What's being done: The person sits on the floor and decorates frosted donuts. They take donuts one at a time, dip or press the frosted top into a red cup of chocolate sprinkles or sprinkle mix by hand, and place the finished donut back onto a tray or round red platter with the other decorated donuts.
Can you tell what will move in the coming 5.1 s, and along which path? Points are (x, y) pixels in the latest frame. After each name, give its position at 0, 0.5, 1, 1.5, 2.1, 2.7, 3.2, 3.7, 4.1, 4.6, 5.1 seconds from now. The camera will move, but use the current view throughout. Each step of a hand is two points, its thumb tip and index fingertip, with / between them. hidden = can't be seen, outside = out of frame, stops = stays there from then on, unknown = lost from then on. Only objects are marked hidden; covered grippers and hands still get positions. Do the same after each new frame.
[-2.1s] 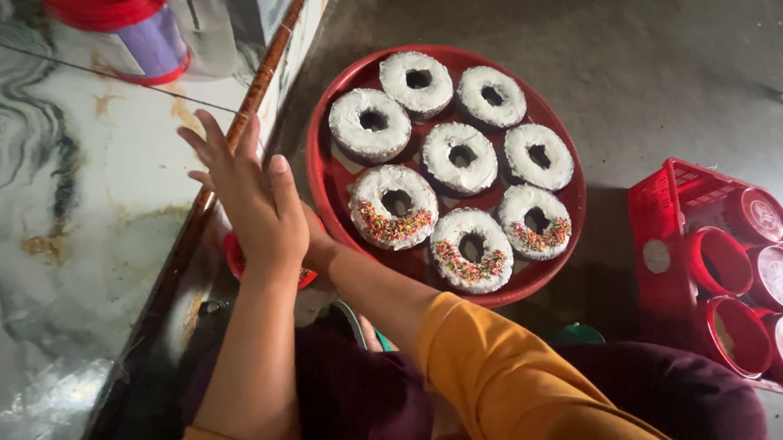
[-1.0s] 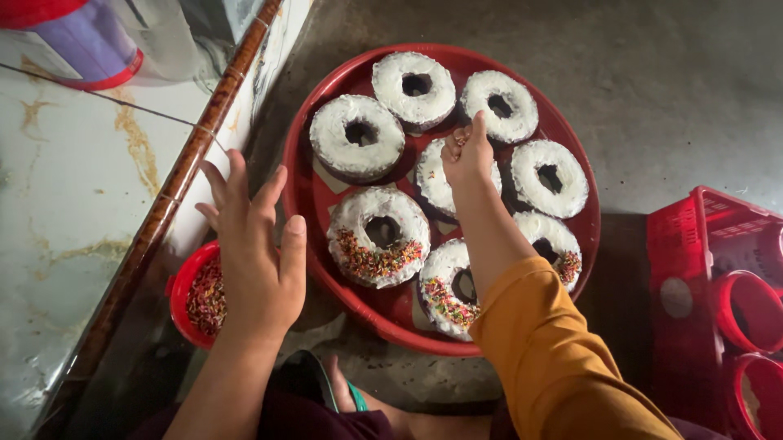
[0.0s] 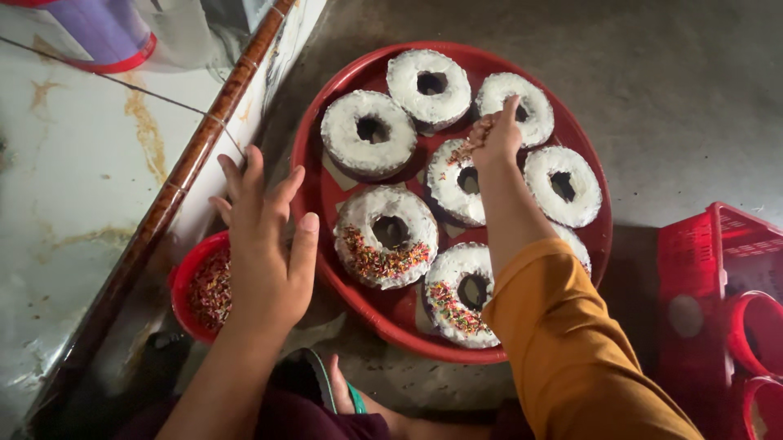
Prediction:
round red tray of frosted donuts: (451, 200) (451, 200) (451, 200) (451, 200) (451, 200) (451, 200) (452, 181) (463, 168) (482, 143) (482, 148) (479, 157)
red tub of rainbow sprinkles: (209, 288) (209, 288) (209, 288) (209, 288) (209, 288) (209, 288) (209, 288) (209, 288) (209, 288) (209, 288) (265, 257)
left hand: (312, 219)/(301, 172) (322, 211)/(306, 166) (317, 216)/(303, 172) (310, 199)/(286, 147) (288, 183)/(270, 126) (322, 197)/(309, 137) (342, 189)/(327, 130) (344, 189)/(325, 132) (364, 183)/(329, 120) (259, 194)/(200, 165) (251, 203)/(230, 183)
right hand: (521, 94)/(499, 122) (500, 113)/(486, 144) (505, 91)/(488, 126) (478, 99)/(469, 129) (222, 286)/(215, 255) (273, 259)/(289, 191) (422, 307)/(418, 291) (465, 296)/(459, 281) (525, 251)/(522, 243) (379, 207)/(383, 197) (406, 245)/(404, 234)

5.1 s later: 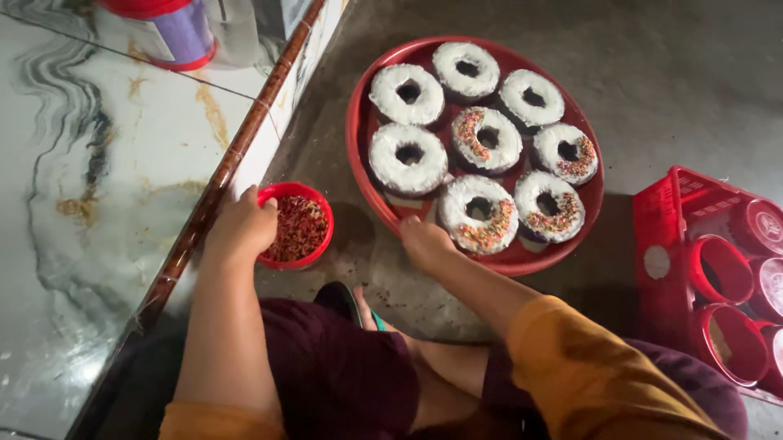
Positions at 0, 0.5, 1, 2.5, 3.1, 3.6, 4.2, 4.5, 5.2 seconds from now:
round red tray of frosted donuts: (475, 155) (485, 177) stops
red tub of rainbow sprinkles: (292, 226) (337, 234) (343, 241) (342, 253) (343, 257) (347, 257) (351, 254) (352, 253) (340, 243)
left hand: (270, 201)/(250, 185) (327, 191)/(323, 189) (336, 188)/(333, 211) (324, 209)/(320, 215) (322, 217)/(324, 222) (330, 216)/(332, 220) (331, 217)/(336, 215) (330, 216)/(334, 218) (316, 207)/(319, 204)
right hand: (411, 241)/(409, 231) (454, 288)/(461, 276) (328, 257)/(317, 232) (439, 168)/(436, 197) (475, 145)/(466, 169) (469, 136)/(461, 166) (440, 163)/(437, 192) (451, 152)/(449, 182) (448, 141)/(448, 159)

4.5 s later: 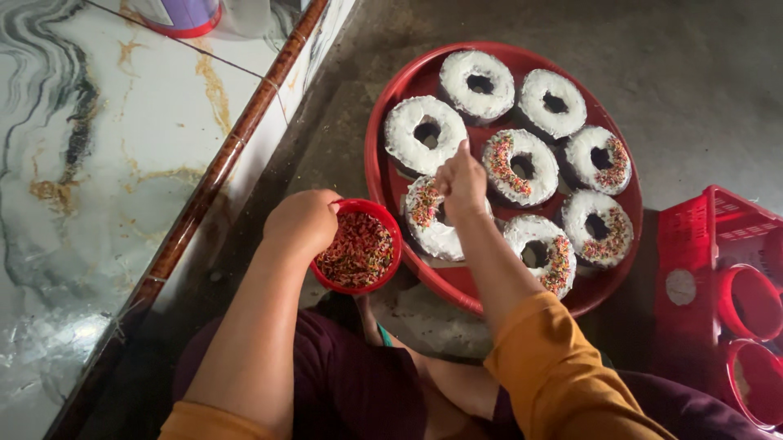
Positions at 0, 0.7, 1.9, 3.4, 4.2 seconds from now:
red tub of rainbow sprinkles: (356, 247) (345, 236) stops
left hand: (335, 203)/(338, 204) (320, 191)/(323, 188) (305, 197)/(307, 194) (346, 224)/(309, 193) (350, 215)/(315, 189)
right hand: (465, 144)/(460, 175) (463, 132)/(462, 151) (328, 184)/(329, 197) (499, 81)/(484, 111) (506, 91)/(492, 123)

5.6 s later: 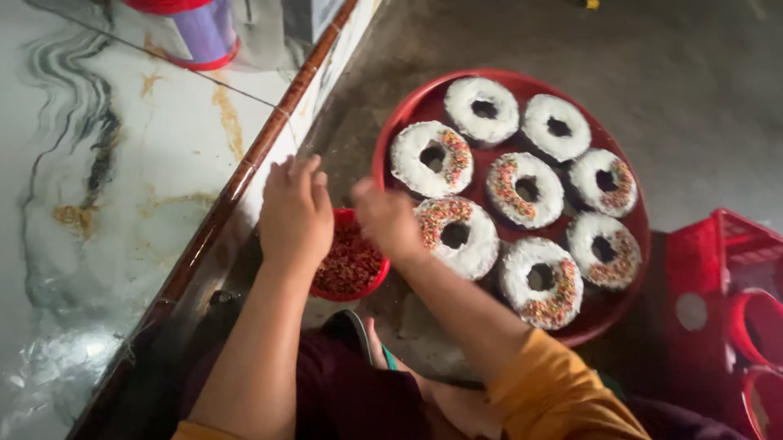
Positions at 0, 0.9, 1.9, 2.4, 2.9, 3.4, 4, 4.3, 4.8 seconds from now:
round red tray of frosted donuts: (510, 208) (510, 208) (510, 208) (502, 200) (507, 192) (517, 158) (521, 156) (523, 160) (506, 190)
left hand: (319, 184)/(312, 161) (313, 160)/(308, 146) (315, 202)/(323, 195) (342, 189)/(343, 178) (346, 197)/(340, 186) (350, 208)/(343, 197) (347, 201)/(342, 186) (356, 200)/(350, 184) (322, 214)/(317, 197)
right hand: (365, 209)/(365, 208) (335, 256)/(316, 238) (356, 290)/(353, 261) (486, 306)/(485, 308) (519, 298)/(518, 287) (579, 256)/(582, 253) (452, 209)/(449, 216) (466, 224)/(469, 226) (552, 287)/(547, 296)

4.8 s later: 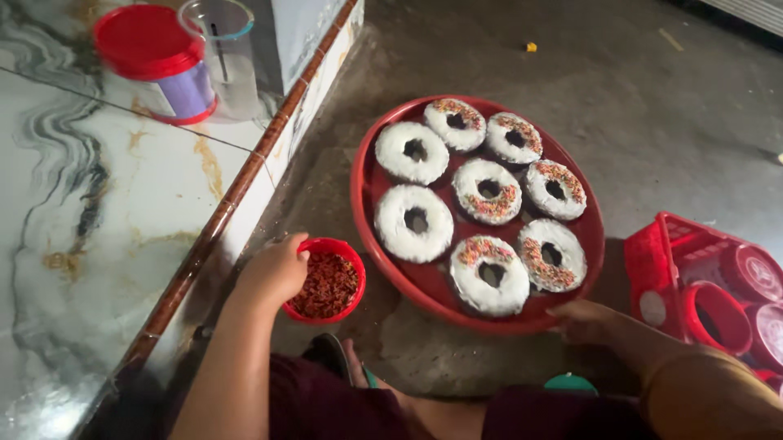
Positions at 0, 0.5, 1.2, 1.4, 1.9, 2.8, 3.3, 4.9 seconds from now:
round red tray of frosted donuts: (478, 214) (452, 221) (472, 227) stops
red tub of rainbow sprinkles: (323, 281) (288, 291) (290, 285) (345, 301) (679, 279) (695, 253) stops
red tub of chocolate sprinkles: (717, 318) (717, 318) (717, 318) (717, 318) (717, 318) (717, 318) (717, 318) (481, 240)
left hand: (305, 251)/(300, 236) (261, 262)/(237, 253) (267, 257)/(243, 251) (316, 265)/(292, 271) (550, 292)/(532, 233) (263, 240)/(239, 214) (277, 244)/(262, 221) (315, 203)/(311, 221)
right hand: (537, 305)/(534, 314) (537, 301)/(541, 316) (473, 287)/(465, 282) (419, 306)/(413, 290) (624, 312)/(618, 292) (666, 277)/(679, 275) (675, 308)/(698, 300) (531, 224)/(535, 214)

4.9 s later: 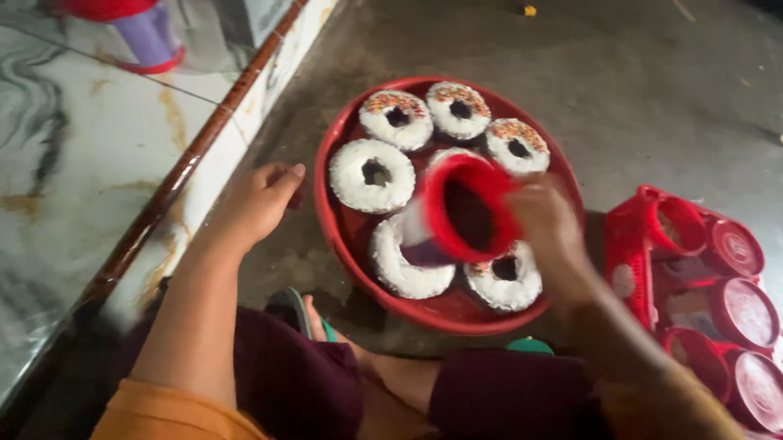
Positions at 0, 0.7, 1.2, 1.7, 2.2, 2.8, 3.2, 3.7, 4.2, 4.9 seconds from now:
red tub of chocolate sprinkles: (462, 210) (290, 234) stops
left hand: (299, 169)/(296, 188) (278, 205)/(276, 212) (274, 211)/(274, 215) (267, 184)/(275, 187) (272, 179)/(277, 184) (294, 183)/(292, 191) (296, 185)/(293, 191) (289, 188)/(286, 194) (291, 189)/(287, 195) (303, 186)/(297, 191)
right hand: (519, 199)/(524, 189) (309, 238)/(312, 222) (295, 246)/(285, 237) (289, 203)/(296, 235) (353, 173)/(355, 201) (434, 153)/(424, 177) (434, 147)/(422, 172) (459, 147)/(446, 171) (461, 137)/(454, 157) (435, 146)/(431, 172)

